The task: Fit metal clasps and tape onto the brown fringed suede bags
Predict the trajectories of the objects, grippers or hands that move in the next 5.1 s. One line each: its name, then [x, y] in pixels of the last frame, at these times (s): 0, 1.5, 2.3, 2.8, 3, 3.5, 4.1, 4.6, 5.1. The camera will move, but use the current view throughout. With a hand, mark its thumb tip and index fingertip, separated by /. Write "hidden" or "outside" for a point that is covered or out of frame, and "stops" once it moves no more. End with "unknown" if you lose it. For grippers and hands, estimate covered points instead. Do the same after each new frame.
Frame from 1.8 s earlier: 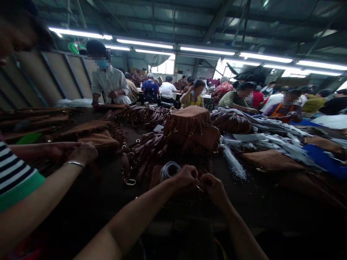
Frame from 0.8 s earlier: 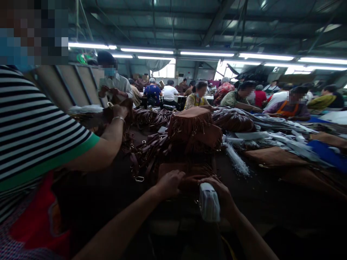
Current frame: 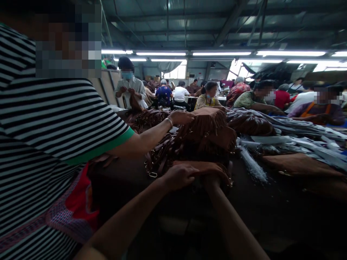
brown fringed suede bag: [198, 170] [191, 176] [305, 140] [289, 154] [307, 163] stops
brown fringed suede bag: hidden hidden hidden hidden [219, 134] [217, 156] [198, 174] [204, 172] [198, 173]
left hand: [195, 178]/[201, 173] [158, 184]/[158, 187] [269, 147]/[262, 143] [208, 116]/[205, 116] [217, 109]/[214, 111] [194, 150]/[194, 153] [228, 197]/[225, 197] [186, 184]/[182, 189] [213, 189]/[213, 183]
right hand: [203, 166]/[201, 168] [228, 200]/[227, 201] unknown

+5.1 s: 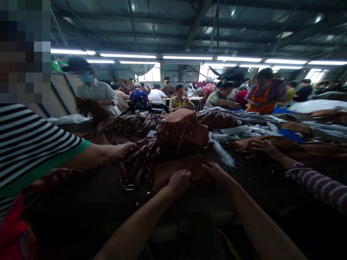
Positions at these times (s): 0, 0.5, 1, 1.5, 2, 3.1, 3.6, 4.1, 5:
left hand: [191, 186]/[190, 180] [188, 177]/[189, 167] [192, 173]/[196, 173] [192, 177]/[191, 178] [192, 174]/[193, 176] [192, 176]/[192, 178] [193, 176]/[192, 178] [194, 177]/[193, 179] [193, 176]/[194, 176]
right hand: [203, 166]/[203, 167] [194, 175]/[196, 170] [194, 184]/[193, 169] [195, 180]/[194, 171] [198, 176]/[199, 180] [209, 147]/[210, 146] [235, 129]/[232, 131] [226, 135]/[225, 138] [192, 178]/[192, 181]

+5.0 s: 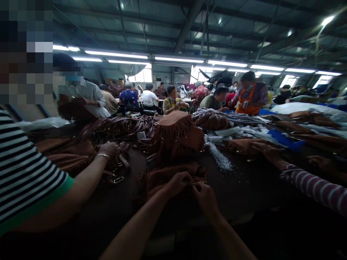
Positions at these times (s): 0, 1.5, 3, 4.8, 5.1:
brown fringed suede bag: [173, 181] [171, 179] [192, 162] hidden hidden
left hand: [193, 182]/[194, 183] [190, 174]/[191, 173] [206, 148]/[203, 144] unknown
right hand: [191, 184]/[191, 188] [192, 179]/[188, 178] unknown

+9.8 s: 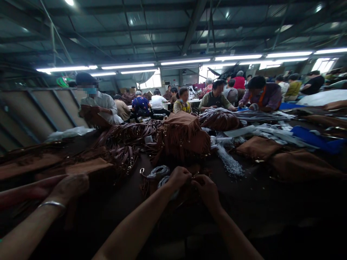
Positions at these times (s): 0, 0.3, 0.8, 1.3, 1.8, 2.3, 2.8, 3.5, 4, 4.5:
brown fringed suede bag: [182, 192] [182, 193] [183, 192] [183, 192] [182, 193] [183, 192] [182, 192] [175, 190] [183, 182] [179, 183]
coiled white-wrapped strap with clasps: [165, 185] [165, 185] [165, 185] [165, 185] [165, 185] [165, 185] [165, 185] [183, 180] [192, 220] hidden
left hand: [190, 175]/[191, 177] [192, 167]/[193, 170] [196, 172]/[197, 172] [197, 174]/[198, 175] [196, 175]/[197, 175] [196, 175]/[197, 176] [193, 177]/[194, 170] [179, 180]/[176, 167] [168, 180]/[170, 179] [173, 197]/[174, 191]
right hand: [194, 180]/[194, 180] [205, 172]/[202, 173] [204, 170]/[203, 169] [198, 172]/[196, 173] [198, 173]/[196, 173] [197, 174]/[196, 174] [197, 177]/[194, 176] [189, 179]/[190, 179] [190, 209]/[180, 206] [181, 183]/[180, 181]

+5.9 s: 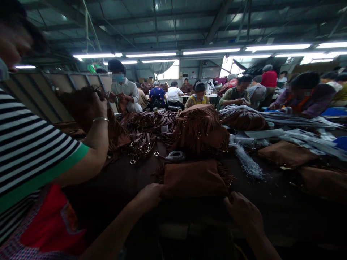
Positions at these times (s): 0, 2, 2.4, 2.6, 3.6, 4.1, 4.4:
brown fringed suede bag: [192, 178] [288, 153] stops
brown fringed suede bag: [198, 111] [198, 111] [198, 111] [198, 111] [188, 108] [206, 128] [224, 146]
coiled white-wrapped strap with clasps: [175, 155] [177, 157] [192, 171] [190, 168] [160, 156] stops
left hand: [157, 199]/[165, 196] [173, 161]/[175, 159] [192, 168]/[186, 165] [183, 181]/[188, 176] [166, 167]/[167, 155] [185, 144]/[187, 145] [202, 151]/[208, 152]
right hand: [225, 197]/[227, 202] [244, 164]/[242, 158] [201, 175]/[201, 176] [196, 176]/[196, 171] [190, 103]/[192, 104] unknown

